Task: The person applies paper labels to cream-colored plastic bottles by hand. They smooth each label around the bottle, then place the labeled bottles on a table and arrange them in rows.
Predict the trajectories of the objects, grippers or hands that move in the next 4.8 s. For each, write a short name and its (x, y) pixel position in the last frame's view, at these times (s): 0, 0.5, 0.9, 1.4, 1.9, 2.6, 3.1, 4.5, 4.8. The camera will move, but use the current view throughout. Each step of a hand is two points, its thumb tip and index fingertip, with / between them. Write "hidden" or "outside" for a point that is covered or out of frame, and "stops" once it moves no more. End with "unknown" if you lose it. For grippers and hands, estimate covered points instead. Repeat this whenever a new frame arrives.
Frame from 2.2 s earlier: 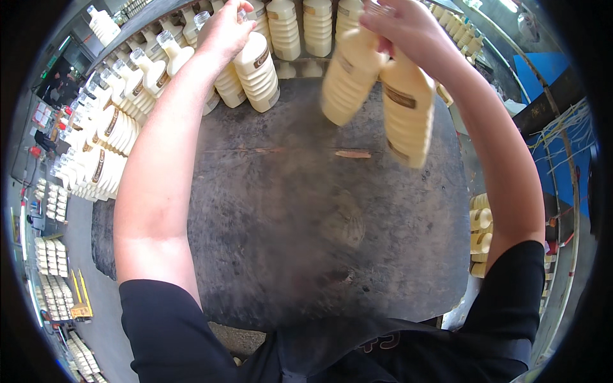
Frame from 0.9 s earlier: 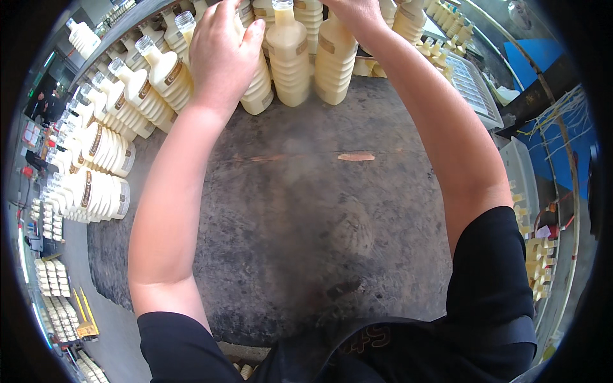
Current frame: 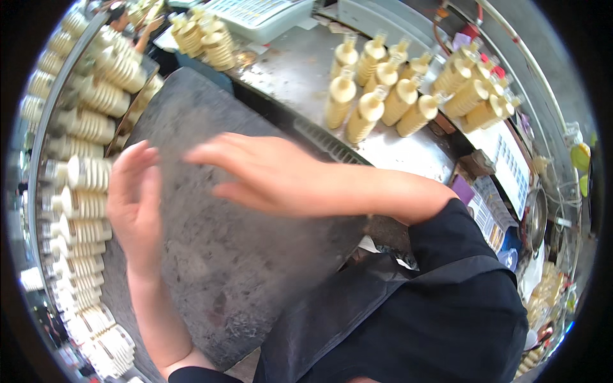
cream ribbed bottle: (365, 117) (365, 117) (360, 127) (378, 133) (259, 127) (125, 177) (122, 165) (104, 156) (103, 148)
cream ribbed bottle: (382, 79) (382, 79) (382, 79) (383, 82) (314, 26) (117, 128) (115, 121) (115, 115) (115, 115)
cream ribbed bottle: (400, 101) (400, 101) (400, 101) (405, 109) (417, 91) (141, 87) (144, 85) (147, 74) (147, 74)
cream ribbed bottle: (418, 115) (418, 115) (428, 131) (427, 139) (466, 115) (190, 68) (188, 62) (181, 68) (180, 81)
left hand: (152, 169)/(145, 144) (387, 102)/(384, 80) (388, 74)/(383, 56) (403, 73)/(396, 64) outside (85, 100)/(74, 104) (84, 92)/(79, 94) (62, 98)/(48, 100) (65, 99)/(51, 110)
right hand: (226, 191)/(205, 158) (427, 100)/(433, 94) (414, 86)/(420, 74) (423, 102)/(425, 93) (445, 59)/(437, 39) (107, 51)/(112, 40) (104, 57)/(106, 47) (112, 30)/(114, 17) (119, 43)/(123, 25)

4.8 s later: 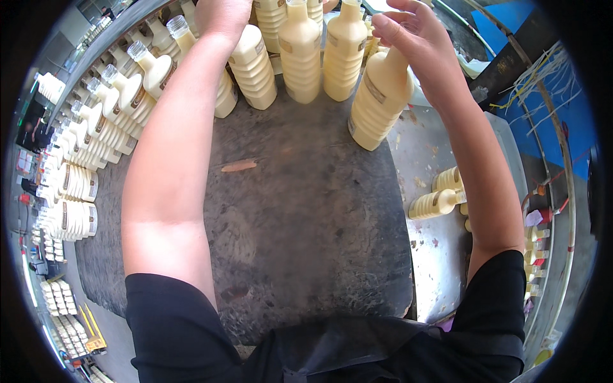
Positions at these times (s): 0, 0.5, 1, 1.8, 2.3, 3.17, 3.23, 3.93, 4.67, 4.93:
cream ribbed bottle: (252, 67) (267, 74) (267, 74) (267, 74) (267, 74) (267, 74) (267, 74) (267, 74) hidden hidden
cream ribbed bottle: (380, 99) (380, 98) (362, 96) (369, 99) stops
cream ribbed bottle: (441, 201) (441, 201) (441, 201) (441, 201) (436, 199) (457, 224) (466, 243) (151, 194) (164, 158) (160, 140)
cream ribbed bottle: (433, 204) (433, 204) (433, 204) (433, 204) (433, 204) (520, 209) (529, 221) (186, 137) (206, 119) (206, 119)
cream ribbed bottle: (494, 205) (494, 205) (494, 205) (494, 205) (494, 205) (482, 222) (484, 226) (285, 160) (254, 110) (254, 110)
cream ribbed bottle: (487, 220) (487, 220) (487, 220) (487, 220) (476, 224) (465, 256) (469, 260) (370, 205) (326, 110) (315, 97)
left hand: outside (304, 3)/outside (300, 6)/outside (465, 204)/(481, 172) (461, 166)/(460, 150) (538, 165)/(530, 141) (549, 164)/(542, 134) (155, 86)/(153, 71) (169, 61)/(157, 38) (139, 48)/(134, 39)
right hand: (380, 12)/outside (383, 46)/(398, 24) (354, 38)/(376, 15) (505, 215)/(519, 216) (498, 204)/(506, 205) (500, 221)/(503, 216) (503, 223)/(507, 218) (312, 67)/(324, 34) (273, 7)/outside (265, 15)/outside

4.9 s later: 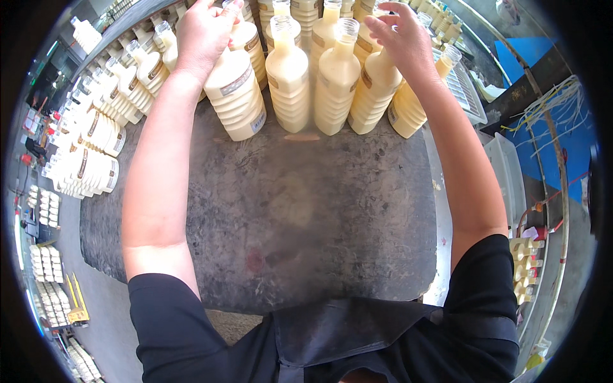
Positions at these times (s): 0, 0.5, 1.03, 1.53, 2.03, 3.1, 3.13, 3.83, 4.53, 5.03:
cream ribbed bottle: (511, 252) (511, 252) (511, 252) (511, 252) hidden (256, 288) (227, 276) (134, 169) (133, 132) (137, 125)
cream ribbed bottle: (509, 271) (509, 271) (509, 271) (509, 271) (508, 272) (340, 243) (304, 232) (146, 124) (142, 116) (142, 116)
cream ribbed bottle: (509, 288) (509, 288) (509, 288) (508, 289) (499, 325) (486, 299) (479, 293) (220, 136) (208, 102) (205, 101)
cream ribbed bottle: (515, 297) (515, 297) (515, 297) (515, 297) (511, 295) (471, 242) (458, 235) (174, 114) (170, 105) (170, 105)
left hand: (242, 3)/outside (216, 8)/outside outside (530, 253)/(542, 238) (527, 270)/(536, 258) (358, 256)/(361, 225) (295, 228)/(287, 198) (128, 93)/(121, 88) (92, 74)/(92, 77) (102, 72)/(91, 76)
right hand: (365, 17)/(382, 4) (392, 161)/(420, 125) (507, 270)/(521, 269) (525, 277)/(524, 282) (524, 291)/(532, 290) (524, 260)/(533, 237) (517, 248)/(526, 222) (151, 80)/(159, 63) (175, 40)/(192, 21) (183, 53)/(193, 33)

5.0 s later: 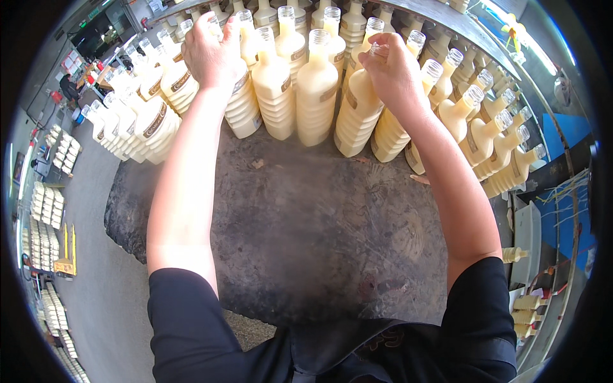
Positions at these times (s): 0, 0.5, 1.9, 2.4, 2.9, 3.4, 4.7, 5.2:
cream ribbed bottle: (513, 255) (513, 255) (513, 255) (508, 258) (530, 291) (524, 296) (150, 364) (164, 192)
cream ribbed bottle: (535, 305) (535, 305) (535, 305) (535, 305) (535, 305) (534, 304) (201, 364) (193, 134)
cream ribbed bottle: (530, 318) (530, 318) (530, 318) (530, 318) (528, 319) (525, 318) (479, 335) (475, 307)
cream ribbed bottle: (528, 332) (528, 332) (528, 332) (521, 337) (518, 339) (513, 339) (483, 369) (493, 333)
left hand: (233, 18)/(209, 17) (234, 61)/(215, 55) (528, 248)/(539, 234) (518, 248)/(521, 240) (544, 298)/(553, 289) (540, 296)/(544, 288) (126, 306)/(105, 277) (154, 79)/(149, 71)
right hand: (360, 54)/(372, 39) (352, 60)/(370, 48) (534, 326)/(536, 332) (539, 316)/(541, 316) (535, 312)/(538, 311) (534, 310)/(537, 309) (534, 319)/(541, 305) (512, 307)/(520, 286)

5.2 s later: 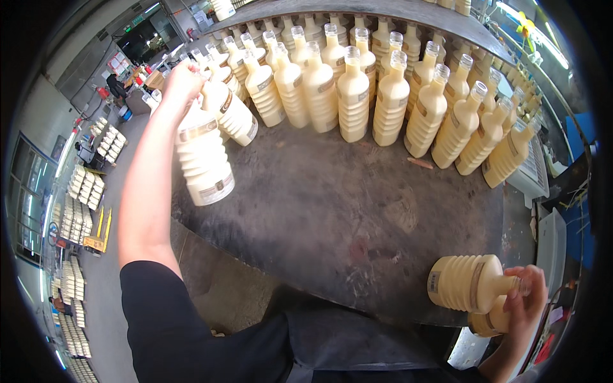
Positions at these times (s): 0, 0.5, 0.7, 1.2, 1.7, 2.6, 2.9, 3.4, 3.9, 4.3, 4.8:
cream ribbed bottle: (204, 158) (226, 120) (230, 117) (223, 118) (219, 117) (236, 118) (240, 118) (247, 129) hidden hidden hidden
cream ribbed bottle: (230, 113) (202, 94) (193, 99) (167, 115) (167, 115) hidden hidden hidden hidden hidden hidden
cream ribbed bottle: (466, 283) (378, 259) (318, 224) (245, 125) (248, 119) (272, 81) (272, 81) hidden hidden hidden hidden
cream ribbed bottle: (490, 321) (429, 308) (380, 272) (284, 153) (281, 147) (274, 121) (276, 122) (272, 137) hidden hidden hidden
left hand: (204, 76)/(201, 71) (233, 54)/(230, 59) (237, 58)/(235, 57) (226, 52)/(214, 55) (229, 79)/(223, 70) (244, 94)/(236, 73) (246, 92)/(238, 72) (242, 92)/(220, 67) (267, 76)/(256, 59) (260, 54)/(255, 42) (357, 145)/(345, 80)
right hand: (510, 287)/(522, 266) (431, 263)/(456, 243) (353, 221)/(376, 192) (237, 90)/(249, 76) (232, 87)/(247, 72) (262, 59)/(273, 59) (264, 60)/(275, 63) (241, 79)/(276, 53) (415, 353)/(435, 346) outside (261, 377)/(266, 381)

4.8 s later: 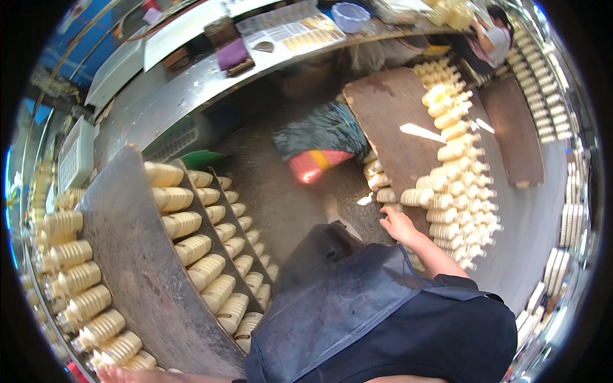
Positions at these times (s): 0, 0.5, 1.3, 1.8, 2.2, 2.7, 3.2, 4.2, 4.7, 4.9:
unlabeled cream bottle: (417, 197) (417, 197) (417, 197) (417, 197) (425, 196) (423, 205) (423, 197) (367, 217) (262, 222) (229, 211)
unlabeled cream bottle: hidden hidden (440, 200) (440, 200) (440, 200) (440, 201) (430, 223) (398, 231) (311, 208) (287, 187)
unlabeled cream bottle: hidden hidden (445, 213) (445, 213) (445, 213) (445, 213) (445, 213) (420, 212) (324, 165) (296, 141)
unlabeled cream bottle: hidden hidden (459, 262) (459, 262) (457, 263) (449, 281) (446, 275) (438, 290) (435, 297) (438, 268)
unlabeled cream bottle: hidden hidden (454, 253) (454, 253) (454, 253) (454, 253) (452, 256) (432, 266) (428, 274) (430, 255)
unlabeled cream bottle: hidden hidden (451, 241) (451, 241) (451, 241) (451, 241) (451, 241) (447, 245) (440, 251) (434, 231)
left hand: (110, 369)/outside (312, 231)/(311, 218) (358, 218)/(373, 199) (418, 207)/(436, 186) (435, 195)/(439, 189) (445, 203)/(446, 198) (447, 219)/(454, 213) (409, 225)/(413, 216) (307, 193)/(306, 176) (280, 169)/(274, 153)
right hand: (381, 222)/(383, 211) (392, 239)/(394, 235) (393, 291)/(405, 291) (462, 265)/(471, 277) (469, 264)/(471, 267) (462, 257)/(468, 254) (457, 258)/(460, 260) (451, 254)/(455, 253) (446, 266)/(452, 264) (442, 245)/(449, 241)

